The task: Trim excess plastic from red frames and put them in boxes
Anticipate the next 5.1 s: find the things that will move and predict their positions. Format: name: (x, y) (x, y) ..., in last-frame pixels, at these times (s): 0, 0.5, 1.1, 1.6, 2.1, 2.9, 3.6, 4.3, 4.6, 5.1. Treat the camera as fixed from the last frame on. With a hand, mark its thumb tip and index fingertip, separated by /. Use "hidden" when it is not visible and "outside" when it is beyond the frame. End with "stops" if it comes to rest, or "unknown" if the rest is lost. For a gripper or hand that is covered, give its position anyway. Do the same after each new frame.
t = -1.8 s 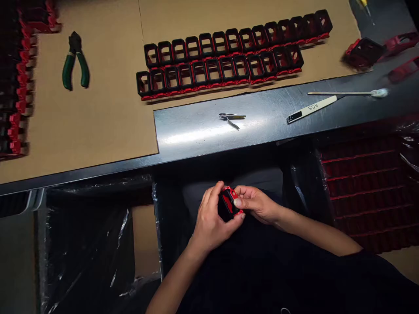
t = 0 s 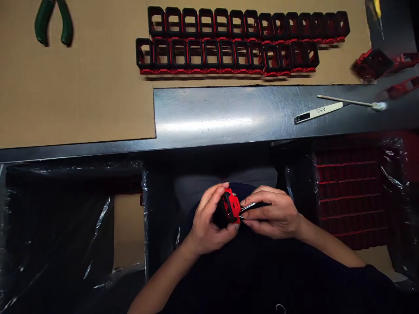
metal nail clipper: (249, 209) (248, 209) (245, 212) (247, 138) (238, 106) stops
red and black plastic frame: (229, 207) (228, 206) (224, 205) (209, 205) (209, 207) (220, 215) (221, 216) (222, 217) (213, 208) (215, 202)
left hand: (236, 220)/(225, 185) (235, 218)/(223, 185) (235, 228)/(219, 187) (220, 230)/(200, 194) (220, 233)/(196, 201) (231, 224)/(215, 213) (231, 227)/(213, 213) (235, 231)/(218, 210) (224, 234)/(207, 197) (225, 226)/(205, 189)
right hand: (246, 220)/(244, 220) (245, 221)/(243, 220) (244, 221)/(238, 223) (248, 150)/(251, 148) (243, 132)/(242, 128) (226, 211)/(223, 216) (231, 212)/(228, 222) (233, 212)/(234, 221) (230, 214)/(219, 211) (226, 222)/(219, 214)

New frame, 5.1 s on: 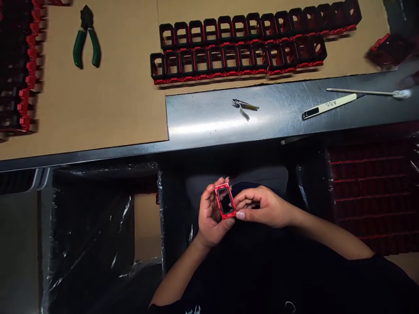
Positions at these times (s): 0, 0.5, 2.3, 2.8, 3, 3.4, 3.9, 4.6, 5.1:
red and black plastic frame: (225, 201) (227, 199) hidden hidden hidden (154, 198) stops
red and black plastic frame: (384, 53) (384, 53) (384, 53) (384, 53) (387, 43) (255, 154) (238, 198) stops
red and black plastic frame: (396, 49) (396, 49) hidden hidden (394, 47) (270, 157) (232, 195) (228, 198) (229, 201)
right hand: (235, 217)/(229, 210) (236, 212)/(231, 206) (227, 185)/(228, 187) (366, 59)/(359, 46) (377, 50)/(399, 16) (267, 157)/(262, 135) (237, 219)/(231, 177) (236, 213)/(233, 177) (235, 221)/(233, 180)

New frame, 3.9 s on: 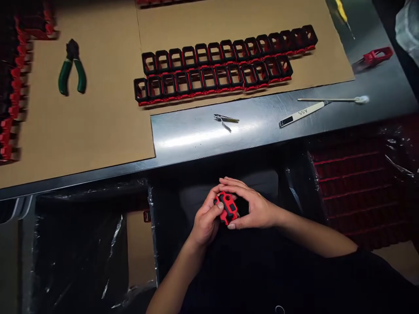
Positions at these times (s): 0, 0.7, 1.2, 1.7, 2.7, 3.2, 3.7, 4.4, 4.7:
red and black plastic frame: (221, 206) (216, 209) (217, 213) (216, 215) (214, 219) (209, 218) (214, 217) (208, 225) (206, 223)
left hand: (223, 201)/(225, 187) (224, 210)/(223, 200) (227, 218)/(224, 207) (228, 221)/(223, 207) (223, 213)/(225, 206) (225, 219)/(211, 191) (233, 223)/(214, 194) (227, 228)/(219, 204) (225, 223)/(215, 203)
right hand: (229, 230)/(219, 188) (227, 223)/(221, 188) (226, 232)/(221, 191) (227, 228)/(221, 195) (235, 217)/(234, 208) (231, 225)/(230, 221) (229, 219)/(227, 220) (241, 225)/(237, 220) (243, 215)/(235, 219)

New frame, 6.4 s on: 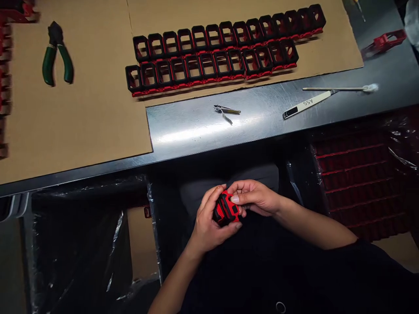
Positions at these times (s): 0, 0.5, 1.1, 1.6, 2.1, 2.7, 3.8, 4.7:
metal nail clipper: (226, 112) (226, 112) (228, 112) (225, 217) (239, 193) (238, 187) (245, 213) (244, 213)
red and black plastic frame: (230, 207) (227, 206) (224, 202) (212, 193) (224, 193) (224, 201) (228, 210) (227, 211)
red and black plastic frame: (220, 214) (218, 216) (214, 213) (213, 214) (216, 213) (219, 212) (217, 222) (216, 221)
left hand: (240, 223)/(223, 187) (234, 213)/(223, 189) (232, 212)/(216, 188) (199, 189)/(218, 182) unknown
right hand: (231, 200)/(228, 197) (229, 190)/(226, 189) (224, 121)/(233, 111) (235, 223)/(227, 212) (241, 196)/(238, 198) (242, 187)/(236, 198) (244, 224)/(243, 223) (244, 226)/(241, 223)

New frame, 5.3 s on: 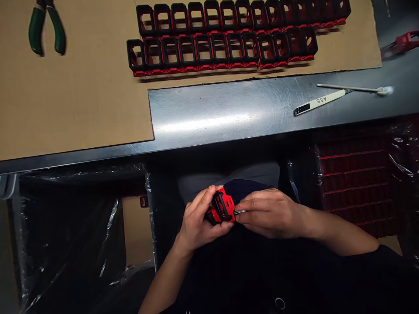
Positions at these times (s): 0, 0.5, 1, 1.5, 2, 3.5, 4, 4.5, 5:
metal nail clipper: (242, 212) (232, 121) (228, 103) stops
red and black plastic frame: (225, 205) (213, 209) (220, 211) (220, 208) (222, 205) (230, 198) (409, 241) (380, 245) hidden
red and black plastic frame: (213, 214) (205, 213) (212, 217) (211, 216) (214, 214) (221, 203) (229, 194) (236, 186) (222, 188)
left hand: (233, 219)/(219, 186) (226, 228)/(202, 199) (233, 225)/(206, 205) (235, 223)/(209, 199) (236, 224)/(211, 187) (239, 209)/(224, 177) unknown
right hand: (241, 221)/(237, 222) (236, 132)/(240, 125) (232, 202)/(222, 197) (229, 214)/(221, 204) (232, 211)/(221, 198) (235, 200)/(233, 196) (381, 224)/(383, 223) (362, 239)/(360, 235) (226, 207)/(227, 198)

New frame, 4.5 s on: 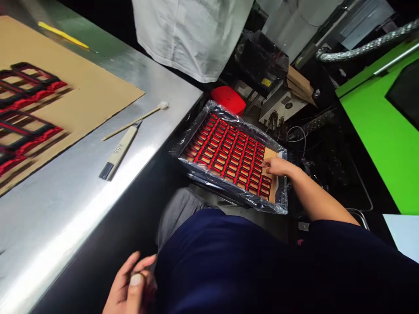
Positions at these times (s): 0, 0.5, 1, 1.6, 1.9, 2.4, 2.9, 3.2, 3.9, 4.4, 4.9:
red and black plastic frame: (145, 292) outside outside outside outside outside outside outside outside outside outside
left hand: (135, 267)/(139, 252) outside/(107, 313) outside outside outside outside outside outside outside outside outside
right hand: (261, 174)/(259, 173) outside outside outside outside outside outside outside outside outside outside

